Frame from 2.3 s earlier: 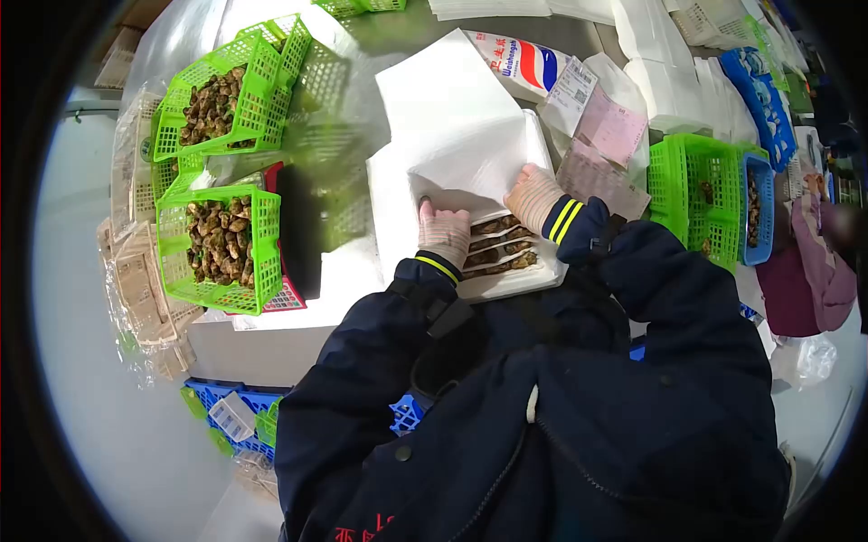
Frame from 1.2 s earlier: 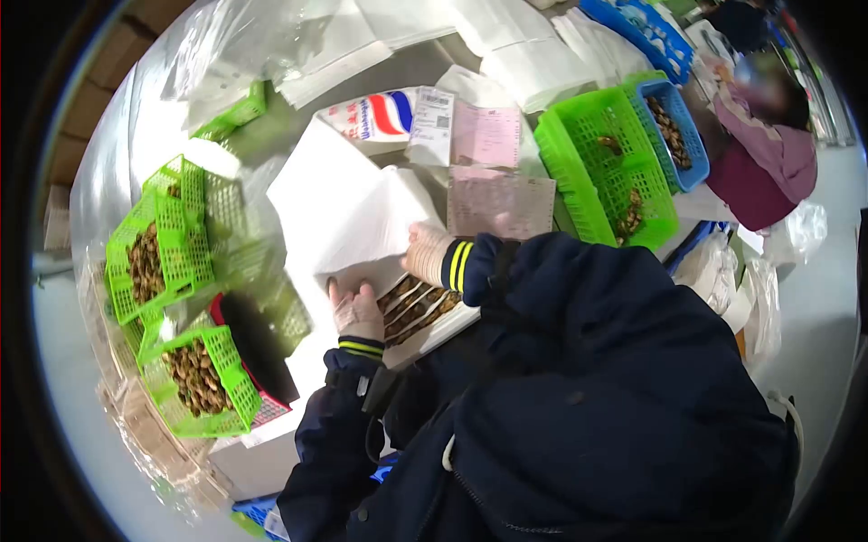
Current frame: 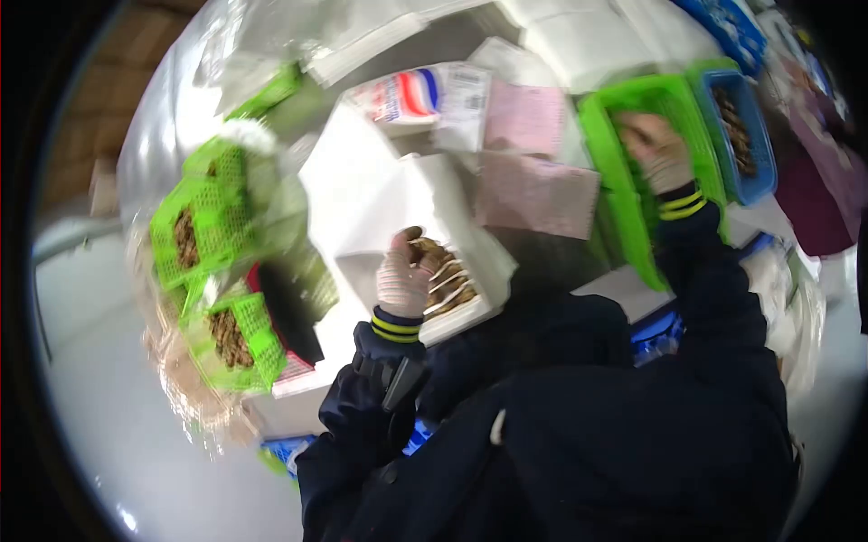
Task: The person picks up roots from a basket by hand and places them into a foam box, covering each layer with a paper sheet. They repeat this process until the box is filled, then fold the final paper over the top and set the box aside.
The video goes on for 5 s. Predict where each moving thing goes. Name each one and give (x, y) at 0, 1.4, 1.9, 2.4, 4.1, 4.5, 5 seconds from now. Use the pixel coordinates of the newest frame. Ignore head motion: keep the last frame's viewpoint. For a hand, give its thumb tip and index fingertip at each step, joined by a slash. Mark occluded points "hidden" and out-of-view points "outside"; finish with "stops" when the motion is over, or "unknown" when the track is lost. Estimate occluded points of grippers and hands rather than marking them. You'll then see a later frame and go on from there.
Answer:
brown root: (629, 130) hidden hidden hidden hidden (426, 228) (408, 256)

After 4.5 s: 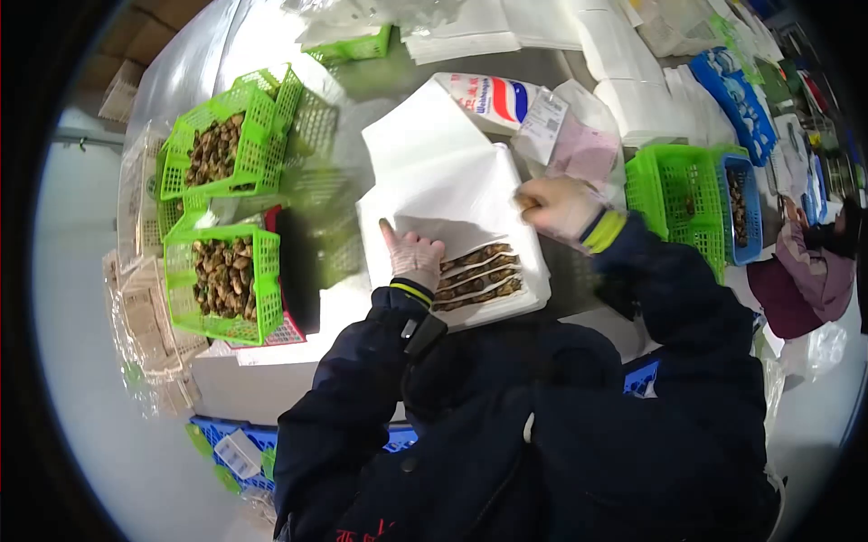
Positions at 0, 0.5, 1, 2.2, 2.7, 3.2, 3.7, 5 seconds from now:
brown root: (526, 202) (466, 237) (463, 245) stops
brown root: hidden hidden hidden (502, 217) (485, 225) (486, 231) hidden hidden
left hand: (432, 252)/(434, 257) (431, 251)/(435, 252) (433, 264)/(437, 245) (441, 255)/(439, 246) (437, 241)/(436, 239) (458, 250)/(458, 242) (433, 239)/(428, 236) (435, 252)/(436, 252)
right hand: (530, 216)/(527, 201) (471, 245)/(466, 235) (658, 195)/(656, 178) (507, 219)/(501, 210) (499, 217)/(504, 219) (497, 223)/(504, 225) (494, 214)/(496, 212) (485, 228)/(488, 224)

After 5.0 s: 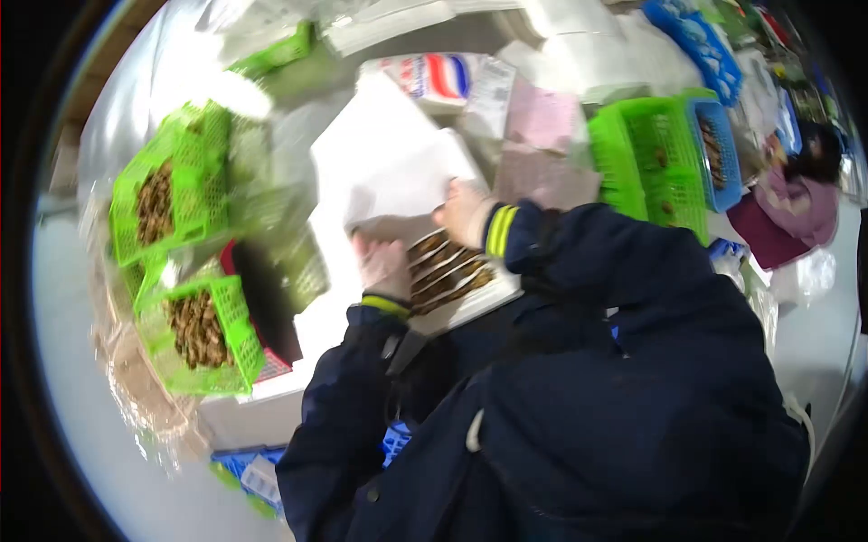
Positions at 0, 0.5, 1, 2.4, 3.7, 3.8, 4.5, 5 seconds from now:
white paper sheet: (387, 169) (404, 167) (463, 176) (379, 172) (387, 164) stops
brown root: hidden (704, 229) (581, 275) hidden hidden hidden hidden hidden
brown root: hidden (700, 207) (683, 197) (411, 232) (425, 227) stops
brown root: hidden (659, 235) (659, 235) hidden (543, 198) (464, 208) (444, 214) (441, 216)
left hand: (397, 260)/(398, 259) (393, 250)/(392, 242) (542, 278)/(546, 261) (381, 254)/(387, 246) (425, 240)/(420, 219) (421, 237)/(418, 223) (415, 241)/(420, 224) (384, 226)/(384, 225)
right hand: (445, 220)/(447, 215) (517, 212)/(510, 202) (670, 200)/(672, 190) (425, 228)/(410, 218) (542, 209)/(536, 188) (461, 216)/(459, 200) (455, 203)/(452, 196) (444, 190)/(449, 188)

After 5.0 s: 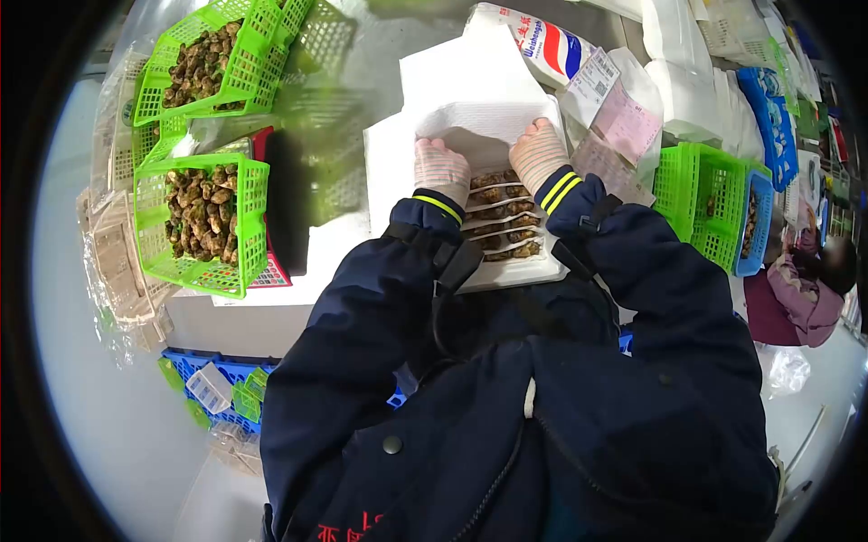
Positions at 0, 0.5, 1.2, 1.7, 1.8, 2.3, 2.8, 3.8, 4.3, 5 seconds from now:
white paper sheet: (475, 106) (477, 104) (478, 100) (480, 97) (481, 98) (477, 96) (482, 104) (495, 122) (643, 165) (479, 116)
brown root: (711, 206) (711, 206) (711, 206) (711, 206) (711, 206) (711, 206) (711, 206) (712, 206) (725, 235) hidden
brown root: hidden hidden hidden hidden hidden hidden hidden (684, 259) (684, 259) (720, 234)
left hand: (448, 164)/(447, 163) (450, 162)/(445, 164) (453, 165)/(451, 167) (450, 163)/(443, 162) (453, 161)/(446, 160) (455, 160)/(451, 158) (454, 176)/(450, 176) (443, 194)/(445, 179) (663, 263)/(673, 234) (448, 169)/(455, 160)
right hand: (523, 152)/(527, 153) (519, 154)/(523, 151) (523, 154)/(527, 154) (515, 163)/(515, 157) (518, 160)/(518, 154) (517, 157)/(523, 159) (523, 166)/(525, 165) (717, 212)/(720, 207) (724, 238)/(723, 232) (702, 231)/(706, 220)

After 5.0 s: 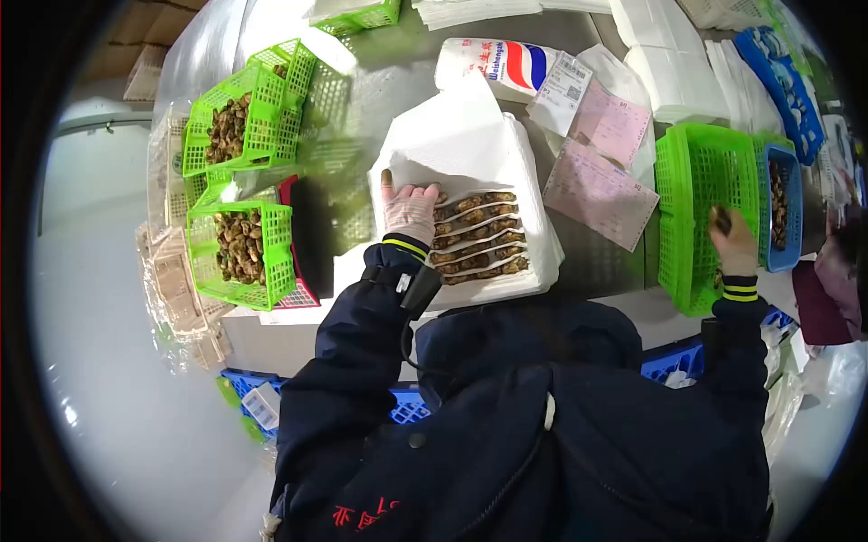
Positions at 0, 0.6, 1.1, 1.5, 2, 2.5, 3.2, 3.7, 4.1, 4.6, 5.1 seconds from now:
brown root: (723, 221) (458, 190) (461, 188) (461, 188) hidden hidden hidden hidden hidden hidden hidden
brown root: hidden hidden (719, 278) (723, 218) (480, 179) hidden hidden hidden hidden hidden hidden
left hand: (428, 198)/(434, 189) (427, 199)/(436, 194) (445, 207)/(455, 188) (452, 213)/(458, 184) (456, 203)/(462, 184) (437, 181)/(435, 181) (440, 184)/(439, 181) (435, 194)/(439, 195) (430, 193)/(434, 192) (516, 257)/(532, 245) (666, 286)/(669, 263)
right hand: (703, 221)/(707, 209) (481, 196)/(469, 192) (738, 270)/(741, 272) (708, 226)/(711, 210) (491, 179)/(496, 180) (496, 161)/(502, 159) (495, 163)/(501, 163) (497, 183)/(500, 181) (477, 193)/(482, 187) (693, 275)/(693, 261) (701, 274)/(692, 264)

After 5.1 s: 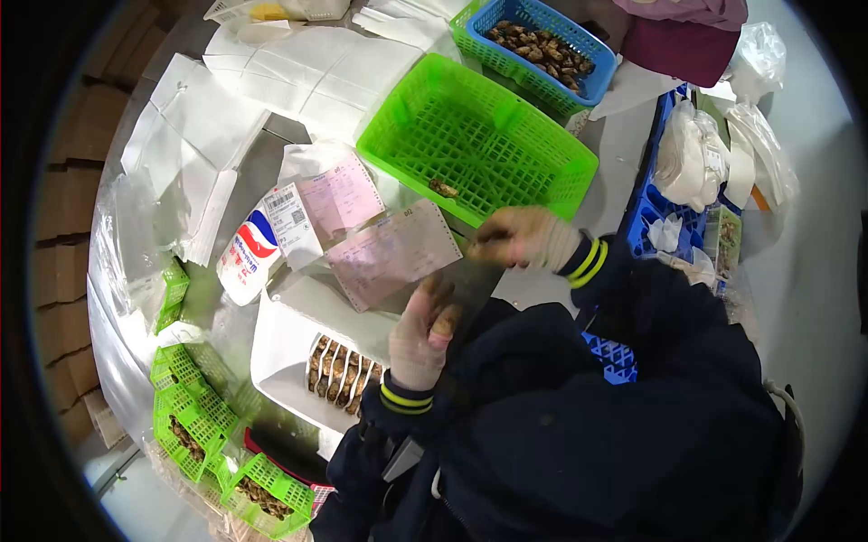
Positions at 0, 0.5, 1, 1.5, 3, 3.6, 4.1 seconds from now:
brown root: (486, 247) (294, 381) hidden hidden (295, 379) hidden hidden
brown root: (442, 188) (440, 169) (292, 304) (304, 354) (300, 357) hidden hidden
brown root: hidden hidden hidden hidden (511, 194) (307, 334) (305, 333)
left hand: (453, 309)/(444, 281) (297, 378)/(288, 375) (300, 372)/(290, 359) (296, 384)/(294, 372) (328, 404)/(319, 393) (315, 368)/(301, 354) (315, 371)/(301, 354)
right hand: (479, 253)/(476, 242) (452, 181)/(433, 166) (291, 302)/(286, 286) (301, 352)/(305, 343) (511, 201)/(511, 189) (303, 329)/(310, 323) (307, 334)/(313, 329)

